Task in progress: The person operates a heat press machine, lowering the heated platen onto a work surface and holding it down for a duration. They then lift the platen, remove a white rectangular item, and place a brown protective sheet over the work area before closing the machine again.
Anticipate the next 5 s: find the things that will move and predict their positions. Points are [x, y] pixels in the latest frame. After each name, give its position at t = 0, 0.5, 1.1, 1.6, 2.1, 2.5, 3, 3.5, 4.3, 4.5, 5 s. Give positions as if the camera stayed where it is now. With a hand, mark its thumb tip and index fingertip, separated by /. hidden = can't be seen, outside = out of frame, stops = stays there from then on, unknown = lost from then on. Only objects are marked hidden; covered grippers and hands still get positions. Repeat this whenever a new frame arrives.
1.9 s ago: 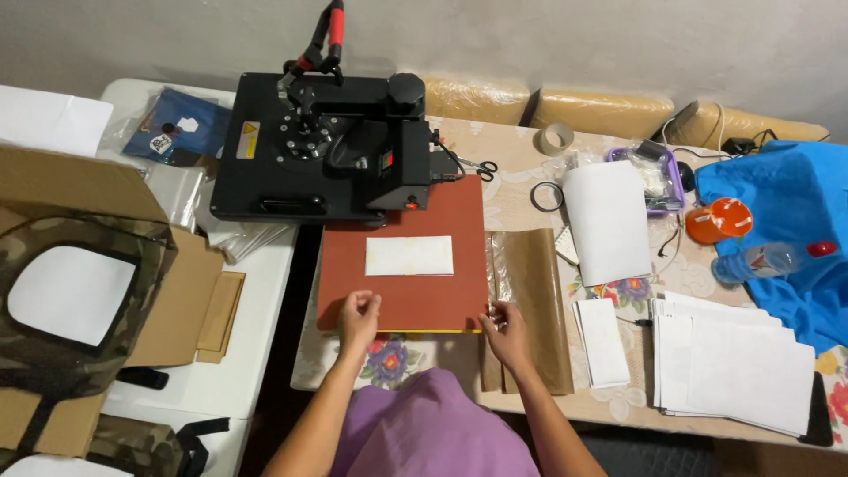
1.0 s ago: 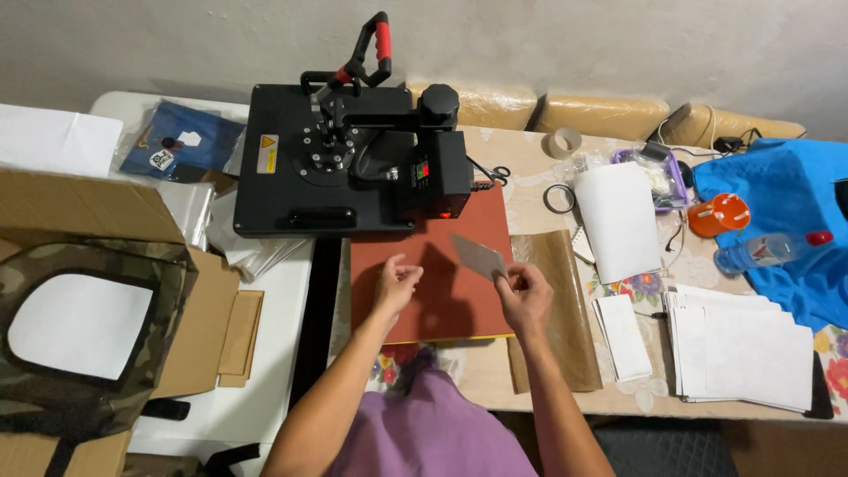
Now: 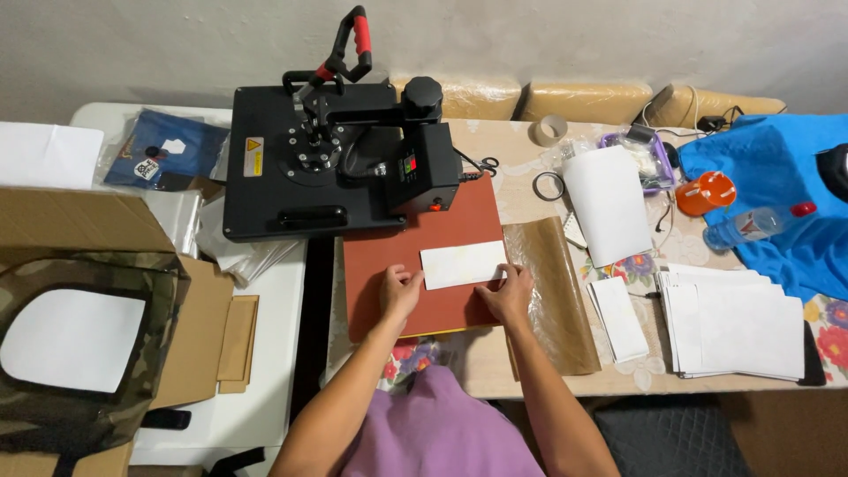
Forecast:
white rectangular transfer piece: [464, 264] [436, 263] [428, 259] [428, 259] [428, 259] hidden hidden hidden hidden hidden hidden
brown protective sheet: [551, 297] [551, 297] [551, 294] [588, 281] [696, 303] [532, 313] [487, 320] [470, 282] [575, 243] stops
black swing-away heat press: [329, 158] [329, 158] [329, 158] [329, 158] [329, 158] [329, 158] [329, 158] [329, 158] [329, 158] [348, 152] [389, 213]
left hand: [424, 273]/[403, 269] [401, 272]/[384, 268] [454, 329]/[450, 328] [595, 312]/[569, 310] [642, 289]/[640, 279] [430, 338]/[423, 326] [412, 347]/[406, 342] [375, 276]/[370, 277] [343, 228]/[320, 194] [333, 230]/[325, 207] [462, 277]/[427, 254]
right hand: [477, 289]/[500, 267] [462, 284]/[484, 259] [526, 363]/[540, 349] [604, 320]/[603, 300] [713, 385]/[721, 323] [599, 313]/[579, 296] [546, 300]/[545, 298] [531, 272]/[533, 278] [508, 318]/[509, 300] [485, 363]/[481, 354] [503, 316]/[498, 306]

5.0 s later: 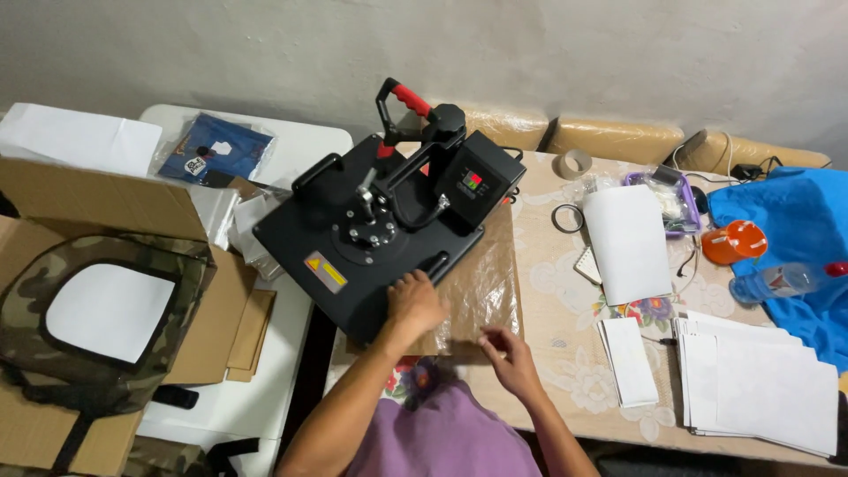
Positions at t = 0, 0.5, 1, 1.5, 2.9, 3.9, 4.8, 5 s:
black swing-away heat press: [382, 228] [426, 253] [436, 254] [440, 252] [445, 255] [450, 251] stops
left hand: [445, 298]/[414, 271] [345, 252]/[319, 237] [371, 276]/[342, 260] [376, 278]/[343, 264] [496, 137]/[467, 118] [500, 117]/[474, 121] stops
right hand: [480, 341]/[477, 332] [499, 280]/[517, 256] [502, 241]/[519, 218] [483, 197]/[503, 168] [507, 255]/[528, 228] stops

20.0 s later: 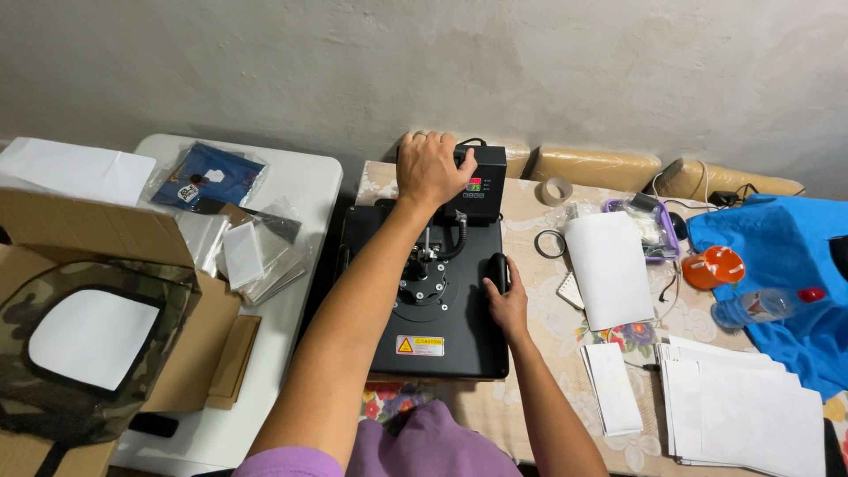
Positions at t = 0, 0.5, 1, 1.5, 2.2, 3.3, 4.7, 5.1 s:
left hand: [472, 153]/[450, 155] [472, 153]/[450, 155] [472, 153]/[449, 155] [472, 153]/[449, 155] [473, 153]/[450, 154] [473, 155]/[450, 155] [481, 271]/[453, 276] [475, 309]/[453, 307]

